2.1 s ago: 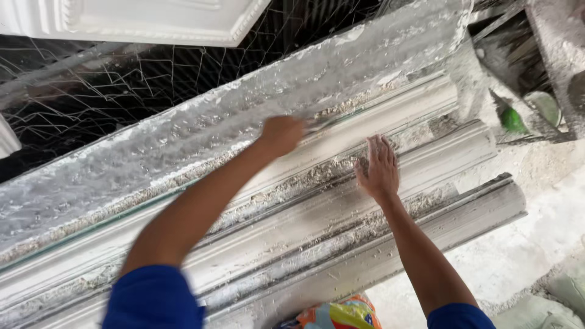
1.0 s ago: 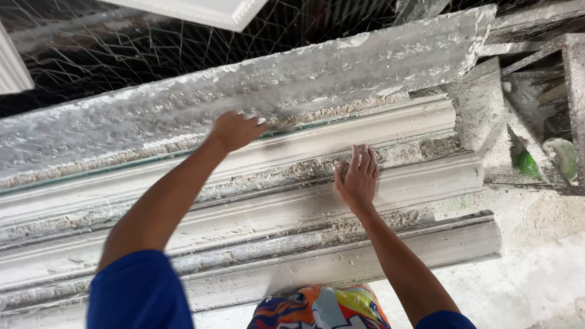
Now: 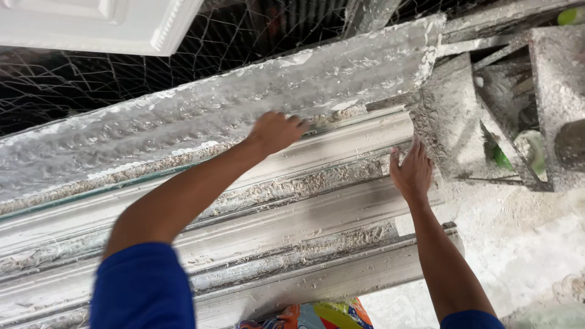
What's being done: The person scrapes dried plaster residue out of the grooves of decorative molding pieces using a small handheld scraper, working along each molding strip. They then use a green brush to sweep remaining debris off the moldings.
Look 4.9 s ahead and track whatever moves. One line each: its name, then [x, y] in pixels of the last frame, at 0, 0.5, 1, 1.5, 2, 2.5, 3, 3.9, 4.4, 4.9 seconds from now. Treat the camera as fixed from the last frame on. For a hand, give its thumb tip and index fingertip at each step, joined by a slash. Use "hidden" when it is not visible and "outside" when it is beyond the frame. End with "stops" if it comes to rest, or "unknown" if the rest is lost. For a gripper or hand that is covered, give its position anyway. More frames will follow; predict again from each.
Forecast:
small metal scraper: [309, 128] [360, 107] [375, 107] [345, 108] [241, 140] [267, 139] [323, 126] [388, 108] [410, 110] [326, 118]
left hand: [291, 131]/[303, 121] [337, 111]/[337, 109] [358, 106]/[358, 105] [329, 119]/[339, 103] [230, 149]/[237, 134] [248, 149]/[260, 135] [308, 133]/[303, 133] [374, 111]/[374, 108] [407, 106]/[399, 111] [321, 122]/[315, 115]
right hand: [394, 148]/[418, 134] [398, 145]/[422, 132] [396, 147]/[419, 131] [393, 147]/[418, 133] [386, 147]/[421, 127] stops

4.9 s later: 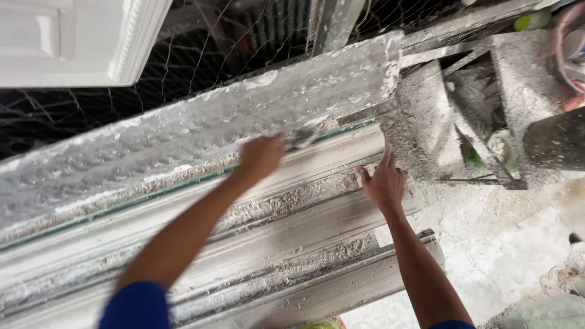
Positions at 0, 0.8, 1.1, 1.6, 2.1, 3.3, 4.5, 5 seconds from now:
small metal scraper: [297, 140] [175, 306] outside outside outside outside outside outside
left hand: [292, 144]/[286, 137] [191, 325]/[172, 315] outside outside outside outside outside outside
right hand: [355, 166]/[391, 144] [356, 158]/[378, 138] [212, 243]/[213, 235] outside outside outside outside outside

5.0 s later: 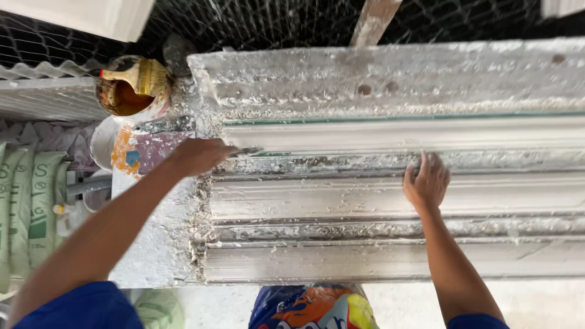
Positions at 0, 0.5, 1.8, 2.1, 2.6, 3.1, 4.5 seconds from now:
small metal scraper: [243, 152] [289, 154] [359, 154] [347, 154] [361, 152] [395, 152] [402, 150]
left hand: [220, 157]/[235, 151] [270, 157]/[281, 154] [339, 161]/[353, 152] [322, 160]/[338, 153] [338, 156]/[346, 152] [373, 154]/[378, 152] [379, 152]/[387, 153]
right hand: [412, 163]/[426, 148] [417, 173]/[435, 155] [416, 171]/[437, 153] [418, 171]/[439, 151] [415, 169]/[438, 150] [411, 173]/[433, 155] [498, 172]/[510, 155]

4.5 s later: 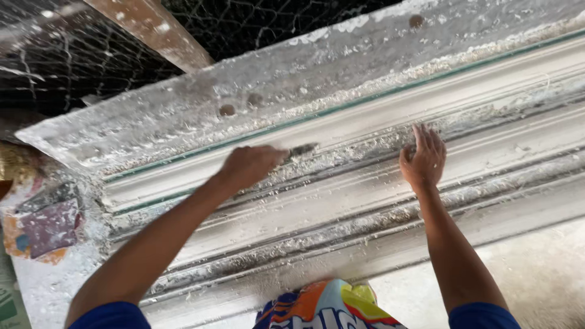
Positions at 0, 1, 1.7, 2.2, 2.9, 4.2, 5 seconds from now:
small metal scraper: [298, 151] [320, 147] [318, 148] [330, 143] [436, 107] [483, 91] [482, 91]
left hand: [273, 160]/[284, 158] [298, 153]/[308, 149] [297, 157]/[315, 145] [308, 154]/[322, 144] [411, 115]/[417, 111] [458, 99]/[468, 91] [478, 100]/[475, 91]
right hand: [409, 143]/[416, 122] [407, 150]/[418, 129] [406, 146]/[418, 125] [403, 145]/[418, 124] [396, 152]/[405, 145] [514, 111]/[539, 90] outside

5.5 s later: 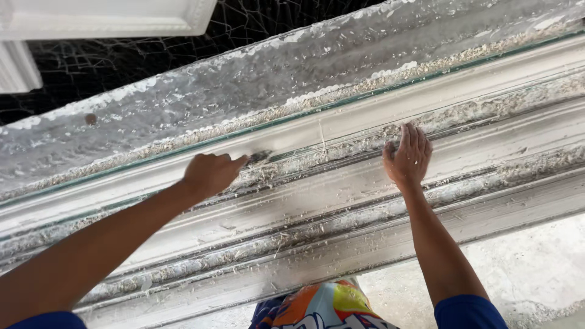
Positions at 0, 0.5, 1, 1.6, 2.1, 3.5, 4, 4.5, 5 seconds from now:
small metal scraper: [257, 158] [296, 149] [353, 133] [350, 131] [373, 120] [355, 147] [347, 151] [366, 130] [391, 139]
left hand: [247, 166]/[253, 158] [277, 158]/[296, 145] [326, 143]/[340, 128] [330, 140]/[344, 129] [354, 133]/[350, 131] [337, 168]/[351, 156] [342, 163]/[351, 152] [339, 153]/[350, 143] [379, 151]/[391, 138]
right hand: [390, 141]/[405, 121] [392, 144]/[408, 122] [393, 145]/[412, 121] [402, 147]/[420, 124] [465, 120]/[481, 97] [460, 128]/[477, 106] [459, 125]/[479, 105] [462, 121]/[482, 100] [467, 118]/[490, 95]

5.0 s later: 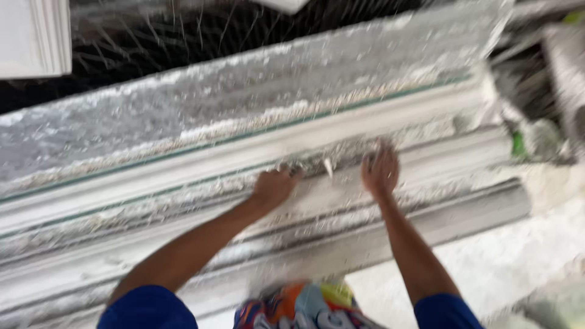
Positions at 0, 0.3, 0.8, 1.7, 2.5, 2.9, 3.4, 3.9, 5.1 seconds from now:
small metal scraper: [297, 170] [331, 155] [338, 147] [381, 143] [452, 130] [386, 146] [367, 168] [369, 149] [329, 146]
left hand: [285, 181]/[297, 169] [309, 171]/[316, 161] [330, 157]/[330, 158] [376, 159]/[376, 149] [448, 137]/[433, 138] [373, 169]/[380, 145] [384, 175]/[357, 165] [393, 137]/[371, 143] [317, 164]/[320, 158]
right hand: [365, 152]/[383, 132] [368, 152]/[385, 134] [366, 152]/[382, 133] [433, 138]/[444, 121] [473, 125]/[476, 114] [470, 125]/[470, 116] [457, 122]/[469, 105] [447, 121]/[459, 102] [448, 130]/[464, 112]

